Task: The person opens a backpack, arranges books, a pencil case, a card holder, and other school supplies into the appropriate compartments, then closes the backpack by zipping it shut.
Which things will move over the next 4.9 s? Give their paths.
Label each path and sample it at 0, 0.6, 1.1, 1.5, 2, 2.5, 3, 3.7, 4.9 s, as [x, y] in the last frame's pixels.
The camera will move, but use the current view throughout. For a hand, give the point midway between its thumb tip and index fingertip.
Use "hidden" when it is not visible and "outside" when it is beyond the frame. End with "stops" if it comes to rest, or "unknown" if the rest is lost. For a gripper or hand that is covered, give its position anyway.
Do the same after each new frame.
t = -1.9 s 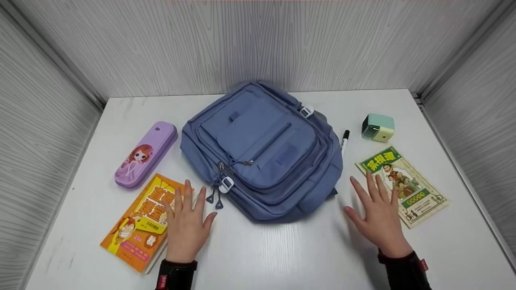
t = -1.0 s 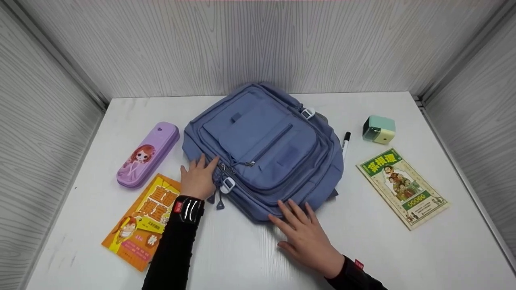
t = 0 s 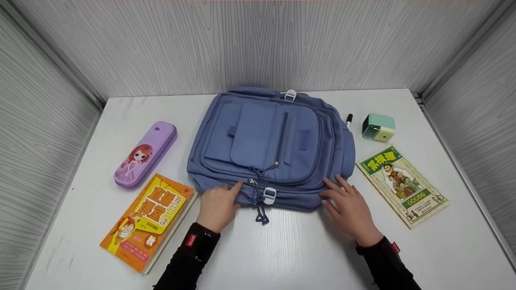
left hand: [237, 189] [242, 195] [246, 194] [264, 192] [261, 190] [262, 193] [262, 194] [250, 194] [310, 195]
right hand: [319, 195] [303, 199] [268, 219] [270, 214] [288, 211] [324, 212] [346, 202] [349, 190] [337, 199]

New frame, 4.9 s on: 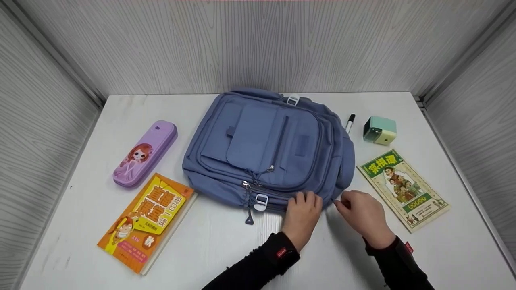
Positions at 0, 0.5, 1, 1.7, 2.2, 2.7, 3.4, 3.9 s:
blue backpack: [269, 150] [268, 151] [266, 155] [264, 157] stops
left hand: [311, 197] [307, 205] [295, 212] [271, 220] [245, 214] [229, 206] [302, 198] [296, 200]
right hand: [338, 202] [340, 197] [341, 189] [344, 178] [348, 173] [349, 177] [346, 179] [344, 181]

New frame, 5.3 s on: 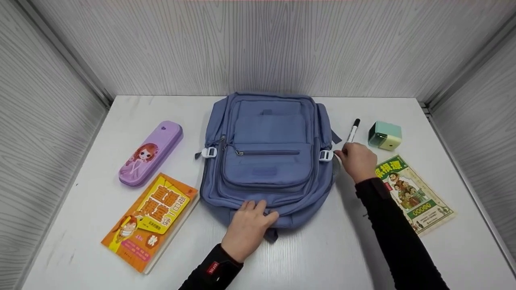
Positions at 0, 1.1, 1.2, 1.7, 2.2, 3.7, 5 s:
orange book: [151, 222] [151, 222] [151, 222] [152, 223] [153, 223] [153, 227] [233, 216]
left hand: [266, 212] [256, 207] [234, 197] [125, 221] [124, 228] [122, 237] [192, 206]
right hand: [336, 151] [298, 179] [291, 189] [286, 200] [286, 199] [286, 185] [300, 121]

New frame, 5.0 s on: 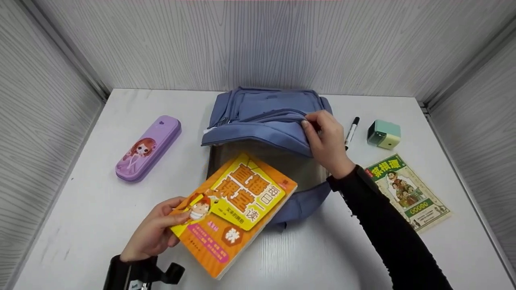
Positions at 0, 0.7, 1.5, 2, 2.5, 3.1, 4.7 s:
orange book: [233, 213] [266, 162] hidden hidden hidden hidden hidden
left hand: [191, 202] [241, 152] unknown
right hand: [302, 117] [297, 124] [296, 130] [294, 136] [291, 158] [312, 171] [417, 199]

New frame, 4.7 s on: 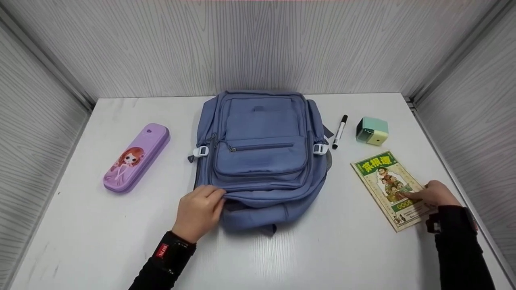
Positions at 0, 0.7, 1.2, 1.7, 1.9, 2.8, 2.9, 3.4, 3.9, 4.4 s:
green and cream book: [393, 190] [390, 201] [354, 226] [273, 192] [261, 178] hidden hidden hidden hidden hidden
left hand: [220, 190] [215, 151] [214, 139] [215, 141] [215, 141] [214, 145] [214, 147] [215, 167] [230, 192] unknown
right hand: [407, 193] [414, 192] [375, 206] [297, 187] [281, 179] [279, 144] [270, 149] [289, 187] [328, 136] unknown

